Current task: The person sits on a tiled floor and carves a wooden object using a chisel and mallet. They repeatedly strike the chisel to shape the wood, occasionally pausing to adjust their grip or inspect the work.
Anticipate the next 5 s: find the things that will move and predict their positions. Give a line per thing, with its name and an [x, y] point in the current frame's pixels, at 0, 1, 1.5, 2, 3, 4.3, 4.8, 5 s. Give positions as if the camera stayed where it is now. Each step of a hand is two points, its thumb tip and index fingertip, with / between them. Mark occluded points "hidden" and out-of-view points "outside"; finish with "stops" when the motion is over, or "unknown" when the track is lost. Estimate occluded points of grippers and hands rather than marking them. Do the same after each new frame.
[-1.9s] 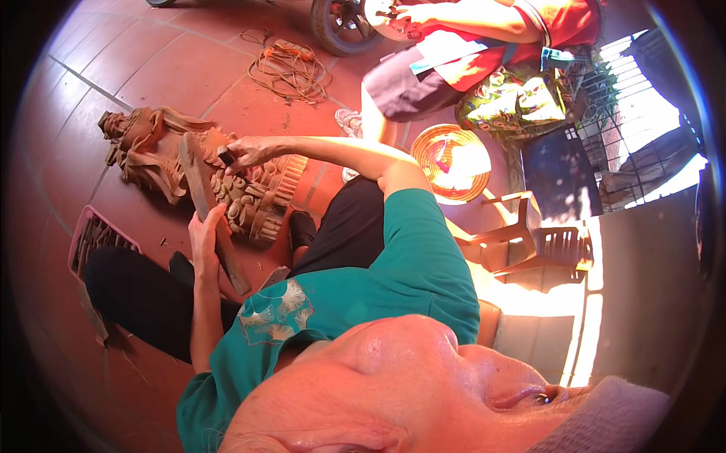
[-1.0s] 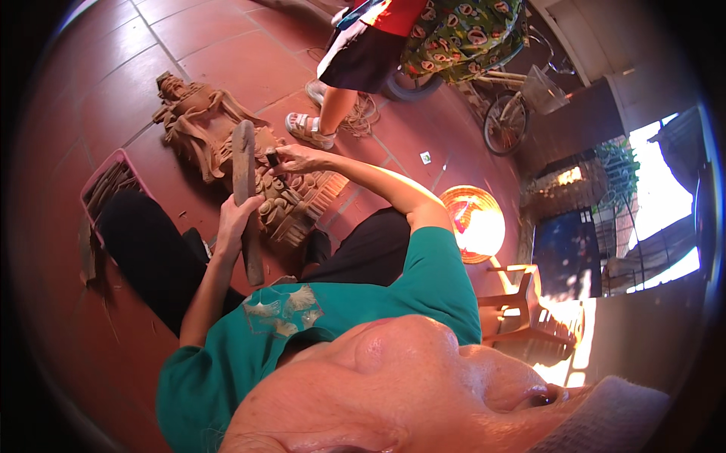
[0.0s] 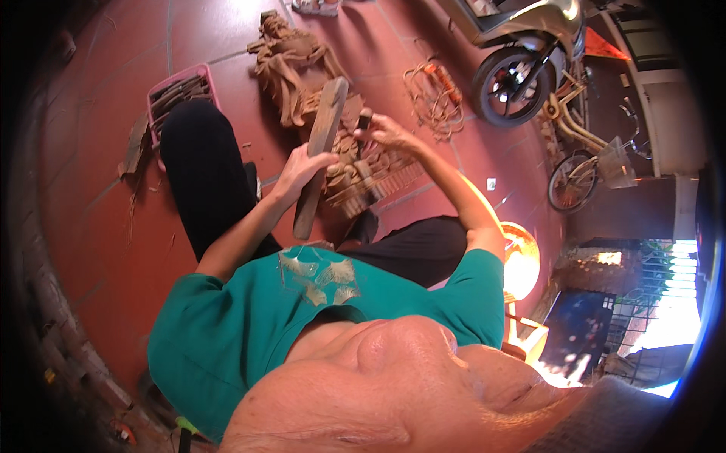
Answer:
long wooden mallet stick: [318, 156] [310, 145] [308, 146] [307, 145] [310, 146] [320, 160] [347, 96] [356, 96]
dark-handled carving chisel: [363, 122] [383, 111] [375, 108] [381, 106] [383, 107] stops
left hand: [334, 157]/[330, 155] [328, 155]/[316, 154] [326, 155]/[314, 154] [324, 157]/[314, 154] [326, 158]/[317, 155] [338, 165]/[327, 162] [360, 114]/[352, 80] [372, 115]/[359, 88]
right hand: [354, 134]/[356, 131] [370, 120]/[370, 115] [361, 120]/[360, 113] [369, 115]/[370, 108] stops

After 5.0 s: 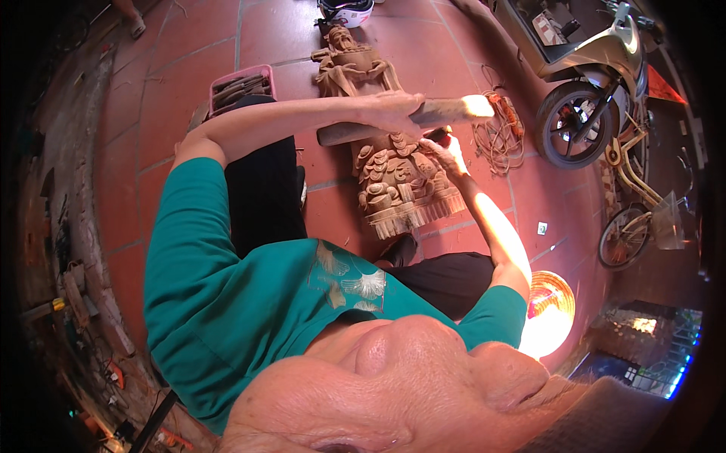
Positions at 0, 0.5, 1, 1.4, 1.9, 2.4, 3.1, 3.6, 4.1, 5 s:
long wooden mallet stick: [405, 117] [399, 123] [406, 115] [371, 123] [404, 133] [412, 131] [416, 99] [404, 100] [388, 120] [361, 119]
dark-handled carving chisel: [437, 137] [434, 141] [441, 134] [440, 144] hidden hidden [420, 126] hidden hidden [444, 135]
left hand: [418, 139]/[409, 109] [409, 144]/[404, 117] [420, 129]/[414, 111] [421, 125]/[410, 108] [415, 144]/[413, 117] [404, 148]/[417, 121] [418, 115]/[410, 104] [415, 118]/[412, 108] [427, 123]/[426, 110] [406, 120]/[401, 102]
right hand: [421, 139]/[423, 136] [419, 142]/[421, 141] [422, 140]/[429, 134] [425, 145]/[429, 139] [412, 150]/[419, 141] [407, 154]/[413, 147] [421, 135]/[427, 132] [494, 192]/[501, 188] [514, 259]/[518, 260] [428, 141]/[432, 138]

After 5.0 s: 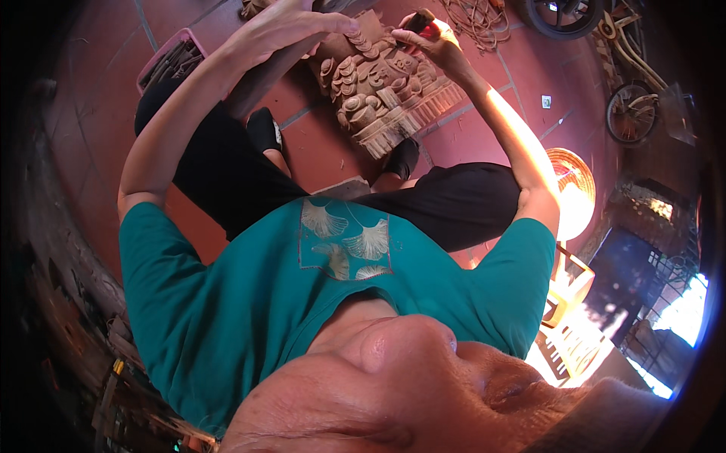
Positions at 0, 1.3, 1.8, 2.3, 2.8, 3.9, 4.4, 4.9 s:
long wooden mallet stick: [301, 41] [343, 38] [335, 38] [336, 38] [346, 41] [309, 77] [326, 76] [321, 78]
dark-handled carving chisel: [415, 24] [395, 43] [414, 26] [394, 40] [391, 46] [378, 40] [371, 46] [387, 40]
left hand: [360, 22]/[347, 2] [364, 58]/[350, 16] [359, 55]/[343, 23] [357, 58]/[343, 20] [368, 62]/[358, 16] [335, 82]/[320, 65] [348, 91]/[327, 63] [346, 86]/[326, 64]
right hand: [397, 35]/[402, 31] [374, 53]/[376, 44] [404, 33]/[400, 32] [380, 52]/[380, 44] [375, 58]/[379, 52] [375, 52]/[372, 38] [363, 56]/[363, 41] [382, 51]/[381, 39]

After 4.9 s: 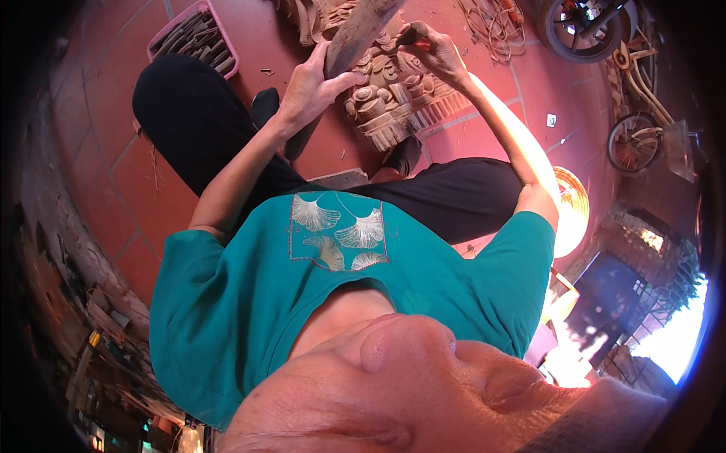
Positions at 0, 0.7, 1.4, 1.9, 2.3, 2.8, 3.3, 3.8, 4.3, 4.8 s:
long wooden mallet stick: [337, 62] [337, 65] [330, 66] [330, 65] [329, 64] [322, 59] stops
dark-handled carving chisel: [406, 36] [387, 38] [418, 22] [407, 21] [386, 18] [366, 23] [370, 20] [398, 20] [373, 21] [383, 19]
left hand: [362, 74]/[343, 50] [359, 79]/[344, 52] [355, 75]/[336, 56] [354, 74]/[336, 55] [353, 73]/[336, 55] [346, 68]/[329, 54] stops
right hand: [400, 46]/[401, 34] [374, 49]/[377, 32] [405, 35]/[412, 23] [394, 27]/[407, 19] [377, 27]/[386, 20] [358, 36]/[360, 22] [364, 32]/[364, 18] [384, 32]/[391, 17] [366, 34]/[372, 21] [371, 32]/[378, 21]

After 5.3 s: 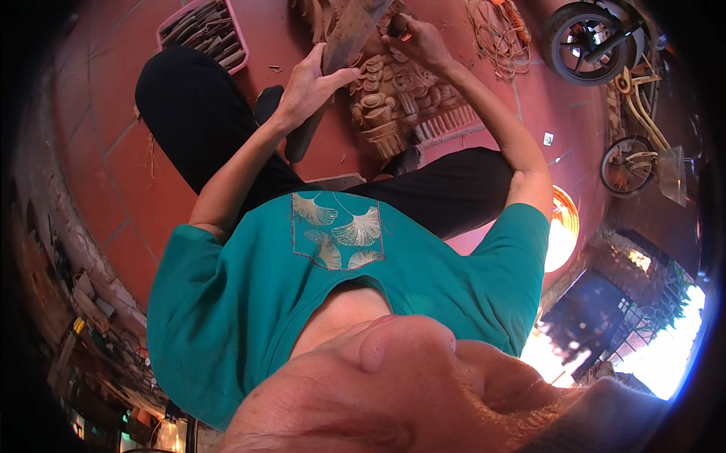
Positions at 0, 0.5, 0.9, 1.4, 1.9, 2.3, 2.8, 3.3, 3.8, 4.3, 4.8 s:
long wooden mallet stick: [336, 63] [340, 62] [352, 64] [342, 61] [334, 62] [332, 62] [335, 62] [329, 56] [323, 51] [340, 54] [333, 57]
dark-handled carving chisel: [397, 27] [386, 38] [399, 44] [409, 35] [430, 23] [430, 23] [435, 24] [404, 21] [346, 45] [363, 51] [356, 57]
left hand: [356, 70]/[339, 56] [361, 74]/[342, 49] [366, 82]/[350, 56] [363, 75]/[348, 61] [355, 71]/[342, 64] [356, 70]/[342, 66] [358, 72]/[342, 69] [356, 71]/[342, 59] [351, 57]/[341, 42] [364, 67]/[354, 46] [360, 72]/[353, 54]
right hand: [383, 38]/[395, 30] [378, 50]/[380, 34] [381, 49]/[384, 36] [396, 43]/[400, 31] [418, 26]/[419, 24] [418, 26]/[418, 26] [421, 26]/[419, 27] [389, 34]/[394, 23] [363, 70]/[344, 27] unknown

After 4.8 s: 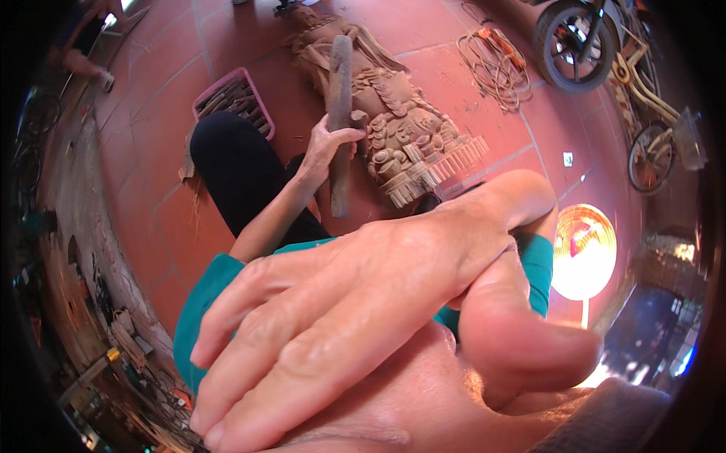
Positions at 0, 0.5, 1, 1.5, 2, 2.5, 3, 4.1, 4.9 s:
long wooden mallet stick: [339, 122] [347, 116] [339, 112] [334, 107] [337, 118] [342, 114] [341, 117] [365, 145] [366, 146]
dark-handled carving chisel: [358, 119] [366, 119] [358, 119] [351, 119] [357, 111] [364, 112] [401, 94] [428, 76] [420, 84]
left hand: [363, 132]/[356, 117] [365, 130]/[361, 117] [362, 131]/[357, 114] [354, 130]/[348, 117] [360, 130]/[353, 112] [365, 127]/[357, 106] [362, 124]/[353, 112] [381, 141]/[377, 143] [387, 140]/[382, 143]
right hand: [498, 388]/[285, 410] [423, 352]/[281, 325] [301, 382]/[228, 365] [257, 268]/[233, 241] [369, 120]/[375, 106] [360, 139]/[346, 98] [395, 103]/[390, 89] [416, 81]/[422, 73] [410, 91]/[413, 84]

